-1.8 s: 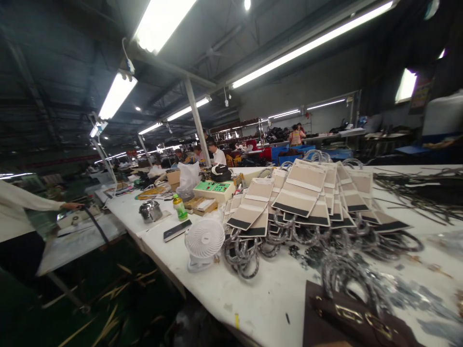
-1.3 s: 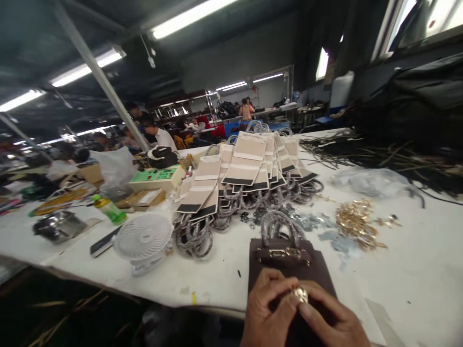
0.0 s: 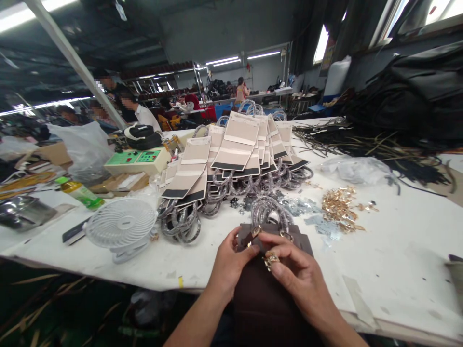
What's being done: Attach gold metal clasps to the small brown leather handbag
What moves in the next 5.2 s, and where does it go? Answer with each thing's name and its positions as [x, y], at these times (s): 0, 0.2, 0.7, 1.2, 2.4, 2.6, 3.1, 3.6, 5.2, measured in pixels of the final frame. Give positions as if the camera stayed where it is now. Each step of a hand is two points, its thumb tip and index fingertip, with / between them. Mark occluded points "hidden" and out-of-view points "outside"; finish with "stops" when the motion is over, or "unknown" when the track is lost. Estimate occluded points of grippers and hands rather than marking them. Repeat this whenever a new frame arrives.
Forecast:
brown leather bag panel with gold-tipped straps and beige backing: [273, 289] [278, 289] [280, 286] [278, 285] [280, 290] [280, 289] [281, 286] [264, 258] [192, 157]
gold metal clasp: [271, 260] [285, 244] [286, 240] [278, 239] hidden hidden hidden [265, 234] hidden
left hand: [260, 245]/[246, 227] [263, 237]/[261, 230] [254, 233]/[264, 232] [254, 235]/[265, 230] [252, 230]/[264, 230] [253, 232]/[264, 230] [254, 232]/[263, 229] [240, 217]/[265, 214] unknown
right hand: [273, 262]/[269, 261] [284, 247]/[282, 249] [290, 246]/[285, 240] [282, 242]/[279, 240] [276, 243]/[275, 242] [273, 244]/[274, 245] [277, 242]/[272, 245] [271, 286]/[267, 253] [245, 177]/[248, 170]

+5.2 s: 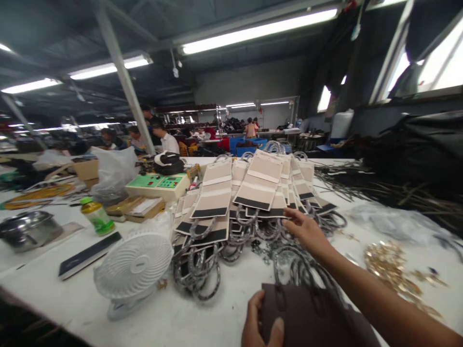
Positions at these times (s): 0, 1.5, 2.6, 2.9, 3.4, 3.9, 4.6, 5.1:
gold metal clasp: hidden hidden [339, 345] [332, 332] [340, 342] outside outside outside
right hand: [283, 221]/[282, 211] [440, 326]/[436, 324] [345, 346]/[332, 324] [340, 346]/[331, 313] [354, 343]/[338, 332] outside outside outside

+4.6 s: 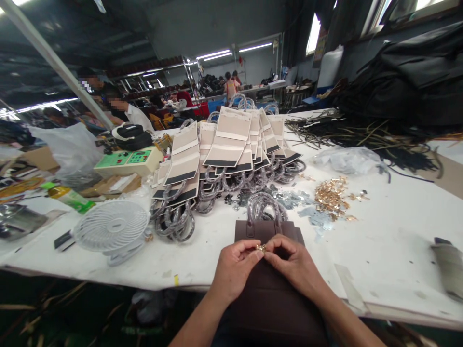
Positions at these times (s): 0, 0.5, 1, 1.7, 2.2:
plain brown leather bag panel with handle: [271, 287] [271, 287] [271, 287] [279, 289] [309, 313]
gold metal clasp: [261, 249] [261, 249] [263, 252] [296, 271] [357, 290]
left hand: [263, 250]/[262, 244] [263, 251]/[264, 245] [265, 254]/[269, 251] [246, 262]/[239, 238] [273, 316]/[272, 275]
right hand: [265, 251]/[270, 256] [267, 252]/[267, 255] [269, 245]/[268, 254] [302, 263]/[298, 273] [363, 283]/[346, 288]

